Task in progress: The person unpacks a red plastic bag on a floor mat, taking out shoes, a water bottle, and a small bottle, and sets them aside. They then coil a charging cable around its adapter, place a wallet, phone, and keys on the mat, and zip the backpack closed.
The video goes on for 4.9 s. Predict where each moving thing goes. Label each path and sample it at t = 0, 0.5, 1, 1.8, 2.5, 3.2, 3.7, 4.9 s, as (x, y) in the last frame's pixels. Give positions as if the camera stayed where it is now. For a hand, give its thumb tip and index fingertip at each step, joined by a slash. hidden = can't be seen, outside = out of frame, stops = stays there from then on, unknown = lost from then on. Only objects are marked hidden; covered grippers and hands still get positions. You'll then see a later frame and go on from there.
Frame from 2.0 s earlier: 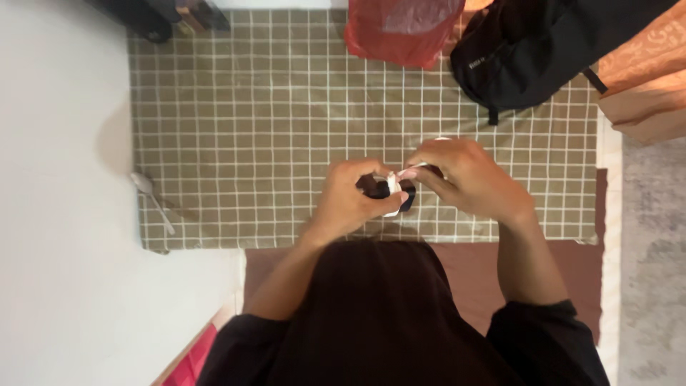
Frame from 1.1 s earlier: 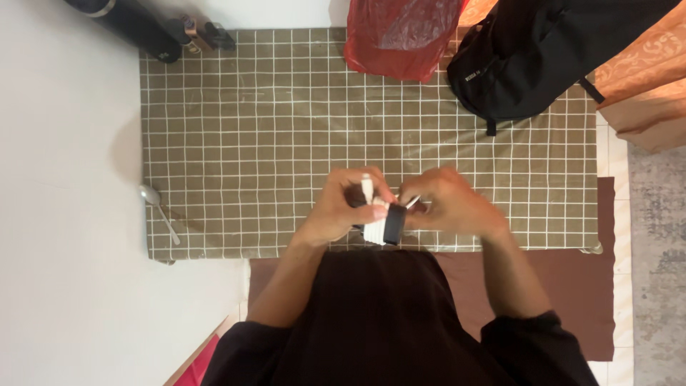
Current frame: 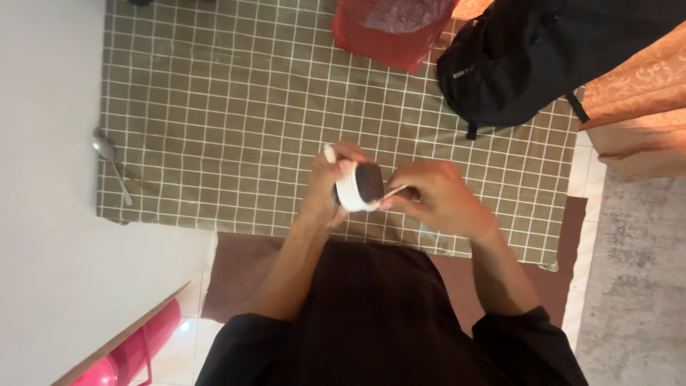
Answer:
black charger with white cable: (358, 187) (357, 186) (241, 151) (178, 76) (202, 8) outside outside outside
left hand: (349, 165)/(359, 160) (369, 184)/(366, 161) (262, 142)/(263, 133) (195, 83)/(211, 79) (227, 34)/(228, 33) (228, 26)/(226, 34) (236, 29)/(224, 34) (236, 111)/(219, 89)
right hand: (380, 204)/(387, 197) (378, 169)/(374, 163) (278, 160)/(276, 150) (209, 108)/(207, 74) (227, 32)/(218, 9) (232, 23)/outside (231, 24)/outside (295, 102)/(312, 65)

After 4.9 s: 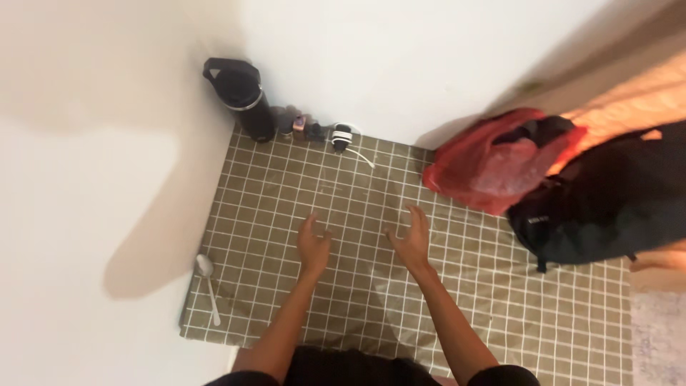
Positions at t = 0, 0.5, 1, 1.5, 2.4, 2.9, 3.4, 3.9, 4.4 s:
black backpack: (606, 198) (606, 198) (606, 198) (606, 198) (647, 189) (616, 186) (606, 186) (661, 184) (676, 185)
left hand: (328, 232)/(314, 213) (358, 260)/(351, 238) (427, 270)/(420, 247) (520, 215)/(506, 204) (547, 226)/(549, 220) (513, 217)/(508, 212) (502, 222)/(499, 211) (560, 209)/(557, 198) (604, 195)/(588, 186)
right hand: (387, 231)/(409, 204) (430, 272)/(458, 252) (504, 292)/(537, 275) (571, 281)/(592, 265) (570, 259)/(568, 234) (557, 258)/(557, 229) (555, 258)/(552, 242) (606, 223)/(619, 220) (650, 216)/(647, 214)

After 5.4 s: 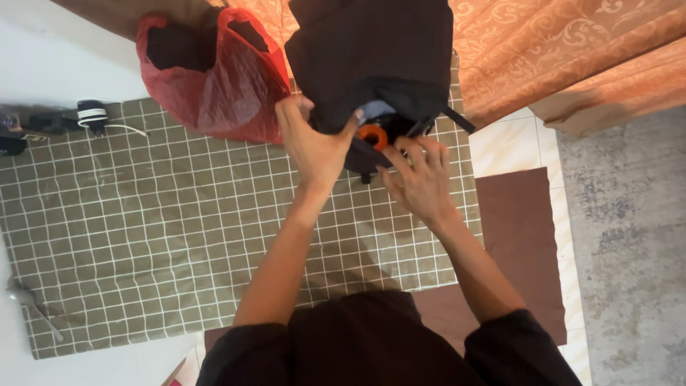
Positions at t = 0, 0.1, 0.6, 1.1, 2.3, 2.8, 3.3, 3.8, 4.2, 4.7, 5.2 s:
black backpack: (373, 73) (374, 74) (378, 77) (381, 76) (384, 71) (372, 91) stops
orange tape spool: (372, 137) (372, 137) (372, 137) (372, 142) (370, 141) (250, 184) (113, 222) (97, 186) (129, 142) (103, 134) (104, 119)
left hand: (360, 111)/(312, 103) (360, 119)/(314, 110) (356, 130)/(315, 116) (356, 137)/(315, 121) (353, 139)/(311, 113) (258, 185)/(270, 170) (138, 219)/(144, 198) (126, 196)/(119, 178) (146, 190)/(128, 170) (158, 198)/(128, 170) (157, 206)/(134, 182)
right hand: (382, 168)/(384, 149) (389, 174)/(389, 155) (396, 150)/(386, 134) (398, 155)/(378, 139) (385, 141)/(402, 132) (271, 204)/(278, 155) (140, 240)/(126, 203) (128, 196)/(120, 169) (158, 151)/(148, 127) (138, 143)/(129, 120) (174, 171)/(169, 140)

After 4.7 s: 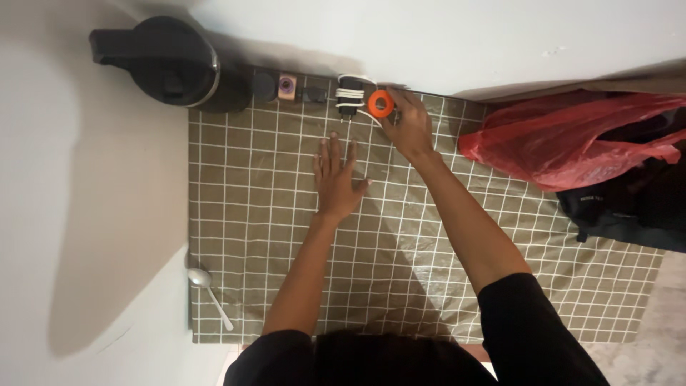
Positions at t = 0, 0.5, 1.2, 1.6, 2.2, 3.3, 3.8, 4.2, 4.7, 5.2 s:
black backpack: (632, 204) (632, 204) (632, 204) outside outside outside outside outside stops
orange tape spool: (381, 104) (381, 79) stops
white carabiner with keys: hidden hidden hidden hidden outside outside outside outside outside (665, 287)
left hand: (371, 181)/(354, 141) (376, 193)/(361, 159) (480, 223)/(483, 191) (635, 250)/(663, 224) outside outside outside outside (659, 271)/(648, 245) (618, 276)/(599, 256)
right hand: (381, 116)/(388, 87) (417, 162)/(435, 129) (594, 244)/(629, 230) outside outside outside outside outside (644, 296)/(677, 261) (603, 274)/(623, 248)

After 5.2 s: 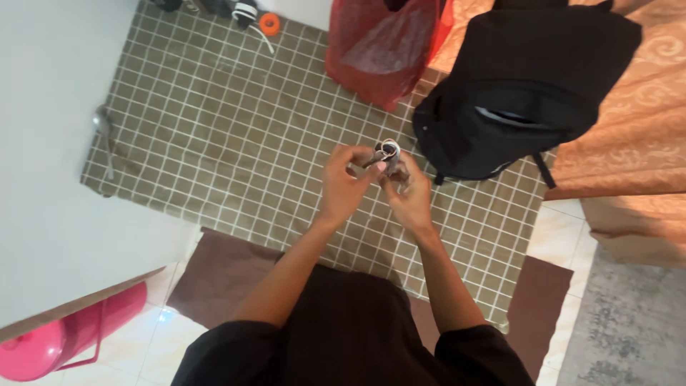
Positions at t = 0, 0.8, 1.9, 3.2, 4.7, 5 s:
black backpack: (525, 88) (525, 88) (525, 88) (525, 88) (484, 87) (487, 93)
white carabiner with keys: (387, 155) (261, 131) (277, 55) (278, 38) stops
left hand: (379, 166)/(367, 149) (264, 141)/(266, 136) (286, 86)/(283, 76) (301, 145)/(299, 119) (436, 174)/(464, 139) (436, 176)/(457, 152)
right hand: (379, 174)/(387, 147) (268, 150)/(275, 130) (285, 71)/(291, 61) (398, 147)/(415, 132) (478, 176)/(481, 153) (477, 173)/(481, 160)

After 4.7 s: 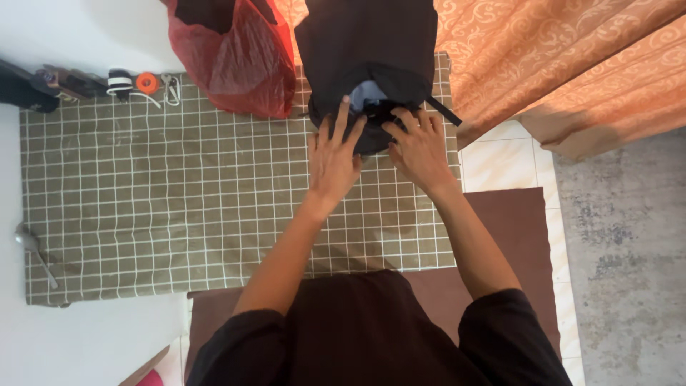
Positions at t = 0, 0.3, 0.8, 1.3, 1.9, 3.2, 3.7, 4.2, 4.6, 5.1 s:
black backpack: (370, 64) (375, 68) (382, 71) (385, 73) (387, 75) (373, 73) stops
black wallet: hidden hidden hidden hidden hidden (338, 99) (323, 163) (298, 180) (209, 187) (125, 189)
left hand: (354, 161)/(362, 119) (357, 162)/(363, 133) (360, 166)/(367, 142) (364, 172)/(370, 146) (370, 176)/(376, 147) (333, 116)/(315, 98) (312, 162)/(309, 150) (286, 213)/(286, 192) (203, 216)/(209, 205) (114, 208)/(125, 206)
right hand: (392, 147)/(384, 126) (387, 145)/(387, 132) (379, 126)/(383, 111) (385, 136)/(384, 124) (392, 139)/(392, 132) (359, 122)/(380, 71) (345, 182)/(352, 151) (316, 184)/(318, 167) (225, 198)/(228, 192) (131, 198)/(143, 181)

